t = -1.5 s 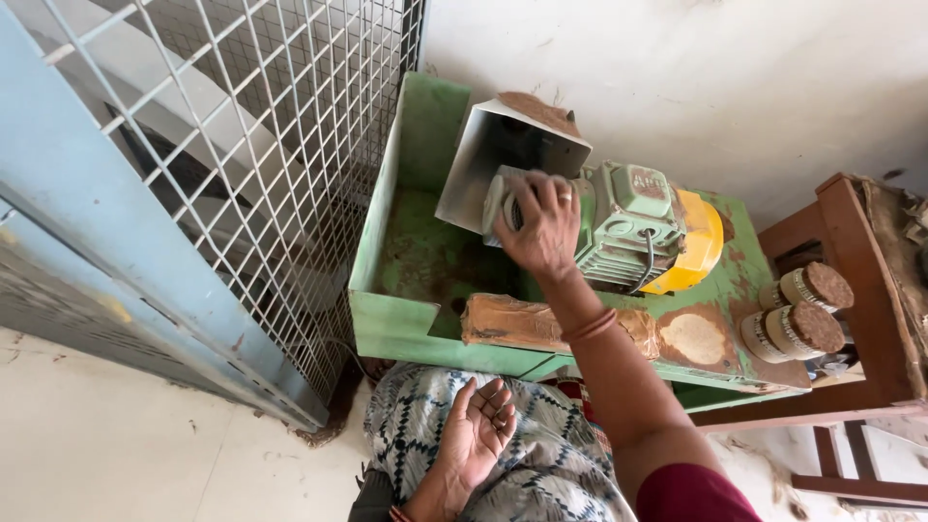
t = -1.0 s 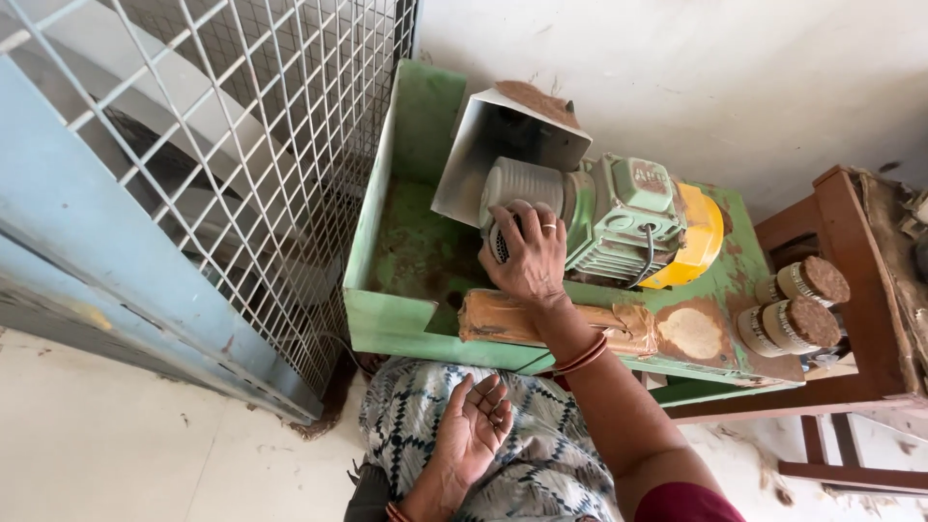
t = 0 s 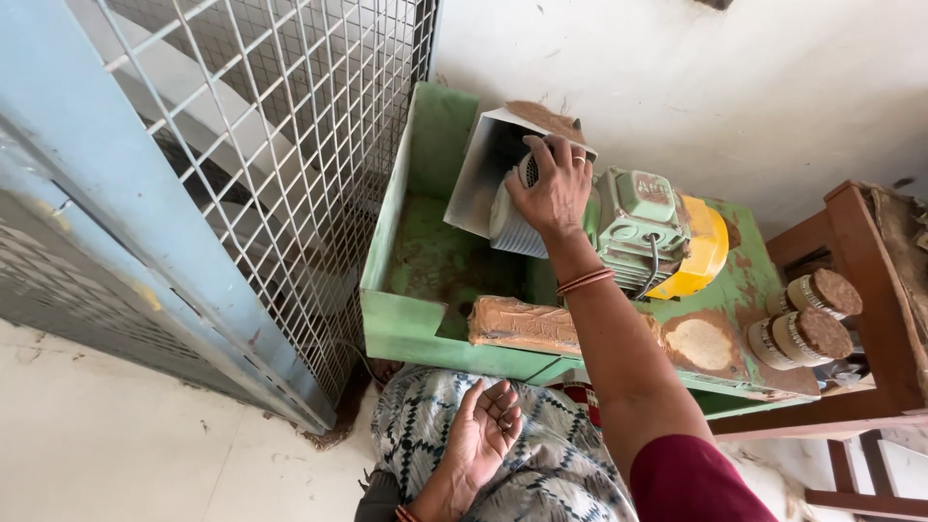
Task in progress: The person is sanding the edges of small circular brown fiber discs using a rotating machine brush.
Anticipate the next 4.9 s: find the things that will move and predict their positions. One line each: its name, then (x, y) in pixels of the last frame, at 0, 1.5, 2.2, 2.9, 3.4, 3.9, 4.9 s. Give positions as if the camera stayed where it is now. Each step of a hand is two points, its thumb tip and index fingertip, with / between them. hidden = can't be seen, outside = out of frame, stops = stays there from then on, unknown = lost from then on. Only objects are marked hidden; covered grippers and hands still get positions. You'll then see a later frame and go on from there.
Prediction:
brown fiber disc bundle with white patterned band: (542, 170) (538, 205) (534, 222) (560, 237) (564, 187) (548, 173) (549, 230)
right hand: (514, 177)/(527, 141) (512, 209)/(524, 172) (509, 225)/(520, 188) (533, 233)/(542, 198) (535, 197)/(544, 161) (518, 184)/(527, 147) (522, 227)/(532, 191)

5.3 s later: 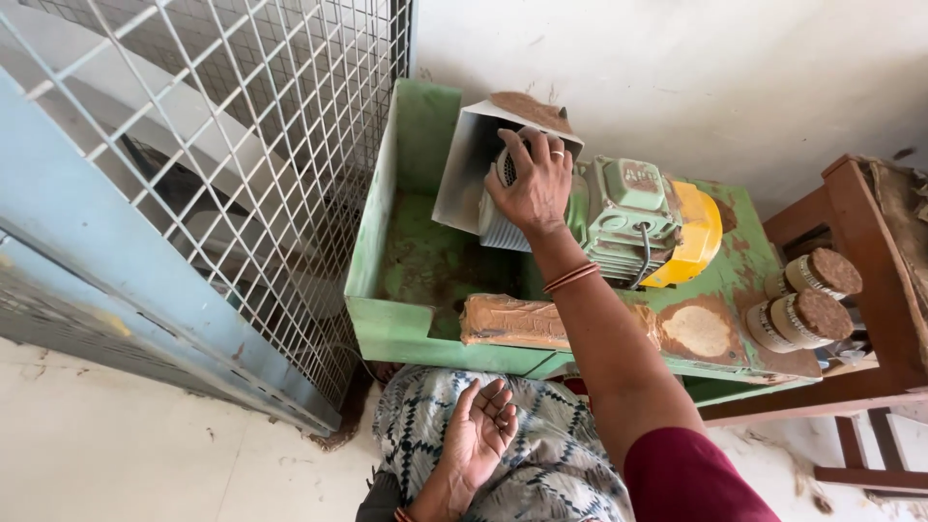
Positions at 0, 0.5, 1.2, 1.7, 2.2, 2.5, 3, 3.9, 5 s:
brown fiber disc bundle with white patterned band: (523, 162) (528, 196) (519, 202) (522, 243) (523, 195) (527, 231) (543, 224) (511, 228) (523, 229)
right hand: (494, 173)/(501, 134) (498, 203)/(505, 165) (489, 211)/(494, 173) (496, 241)/(501, 204) (497, 204)/(506, 166) (502, 232)/(508, 194) (515, 223)/(524, 184) (485, 228)/(487, 190) (497, 230)/(504, 194)

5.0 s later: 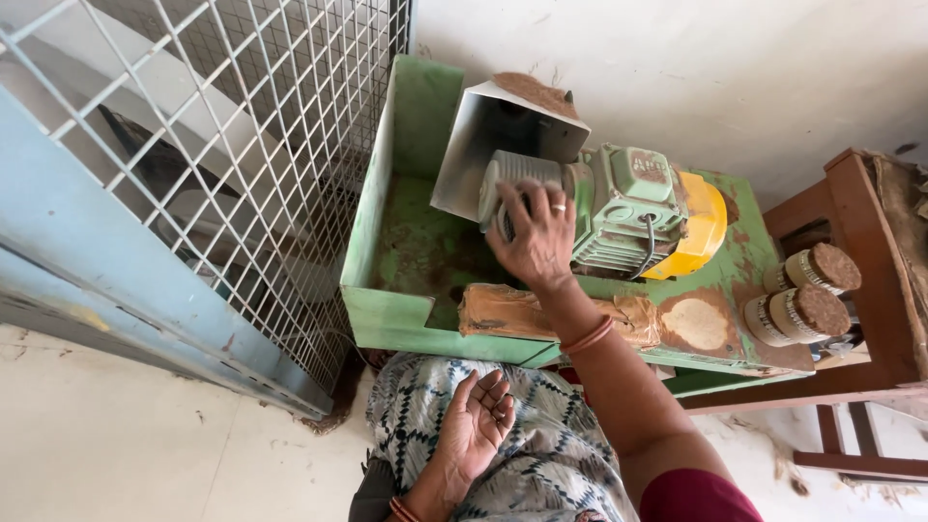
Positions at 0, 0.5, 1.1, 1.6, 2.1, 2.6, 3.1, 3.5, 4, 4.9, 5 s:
brown fiber disc bundle with white patterned band: (522, 219) (535, 163) (536, 366) (569, 418) (735, 316) (727, 320) (744, 309) (872, 264) stops
brown fiber disc bundle with white patterned band: (731, 209) (731, 209) (731, 209) (731, 209) (731, 209) (731, 209) (731, 209) (731, 209) (751, 233) (740, 322) (757, 323)
left hand: (473, 374)/(496, 376) (474, 374)/(497, 376) (485, 368)/(524, 370) (522, 394)/(570, 400) (524, 385)/(585, 392) (523, 388)/(580, 395) (517, 383)/(571, 390) (509, 376)/(561, 382) (511, 380)/(561, 385) (529, 384)/(578, 389) (528, 386)/(577, 391)
right hand: (495, 220)/(503, 183) (506, 170)/(516, 129) (573, 346)/(535, 318) (569, 446)/(573, 381) (724, 309)/(760, 275) (718, 326)/(750, 281) (734, 315)/(764, 274) (854, 255)/(909, 225) (768, 284)/(763, 242) (726, 331)/(793, 327) (749, 341)/(790, 319)

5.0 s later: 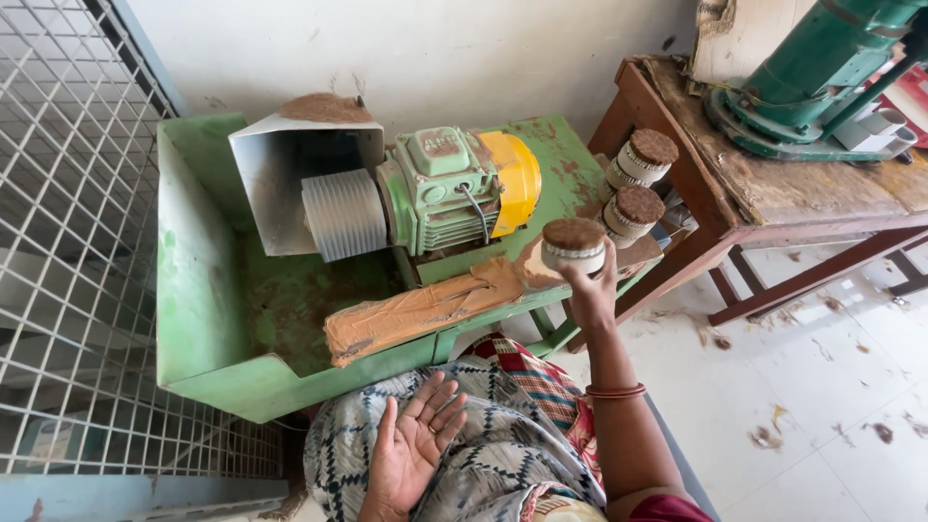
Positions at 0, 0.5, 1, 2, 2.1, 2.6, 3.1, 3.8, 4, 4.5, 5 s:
brown fiber disc bundle with white patterned band: (574, 244) (521, 257) (313, 240) (281, 234) (295, 274) (282, 209) (275, 196) (275, 190) (288, 219) (277, 192) (290, 202)
left hand: (390, 396)/(441, 376) (386, 405)/(436, 384) (361, 408)/(412, 385) (351, 409)/(399, 387) (352, 409)/(400, 388) stops
right hand: (556, 266)/(587, 232) (572, 229)/(531, 211) (306, 244)/(297, 211) (275, 238)/(266, 204) (291, 273)/(278, 240) (277, 220)/(269, 186) (271, 209)/(259, 170) (271, 201)/(259, 164) (283, 230)/(269, 193) (273, 206)/(263, 167) (285, 213)/(273, 175)

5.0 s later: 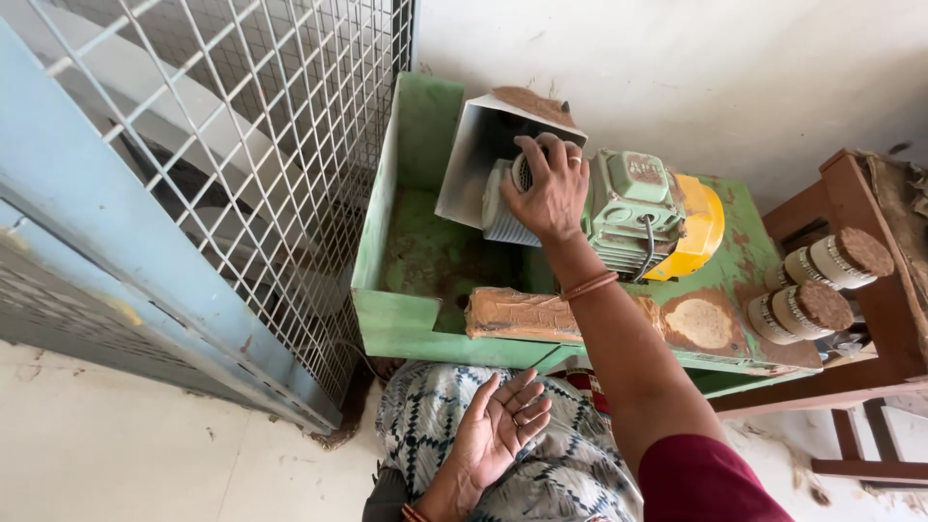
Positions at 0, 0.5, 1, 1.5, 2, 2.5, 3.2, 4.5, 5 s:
brown fiber disc bundle with white patterned band: (535, 171) (529, 242) (515, 188) (535, 156) (533, 197) (519, 233) (545, 235) (536, 237) (544, 171)
right hand: (507, 178)/(518, 142) (505, 236)/(513, 200) (491, 193)/(501, 157) (507, 164)/(521, 128) (502, 198)/(512, 164) (494, 230)/(501, 194) (521, 230)/(528, 194) (510, 236)/(515, 197) (514, 178)/(525, 141)

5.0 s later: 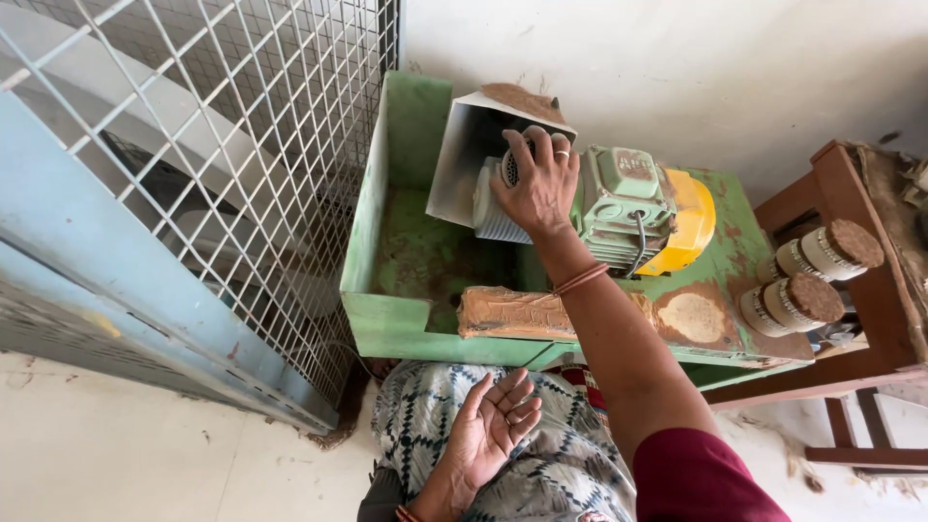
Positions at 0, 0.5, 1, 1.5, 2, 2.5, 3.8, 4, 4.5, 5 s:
brown fiber disc bundle with white patterned band: (526, 165) (513, 162) (512, 241) (519, 204) (511, 167) (531, 165) (512, 193) (530, 164) (507, 189) (512, 269)
right hand: (497, 174)/(506, 136) (484, 173)/(492, 135) (486, 236)/(492, 201) (490, 205)/(498, 171) (482, 174)/(491, 137) (502, 176)/(511, 137) (486, 199)/(491, 158) (502, 176)/(511, 135) (477, 200)/(483, 164) (500, 276)/(506, 228)

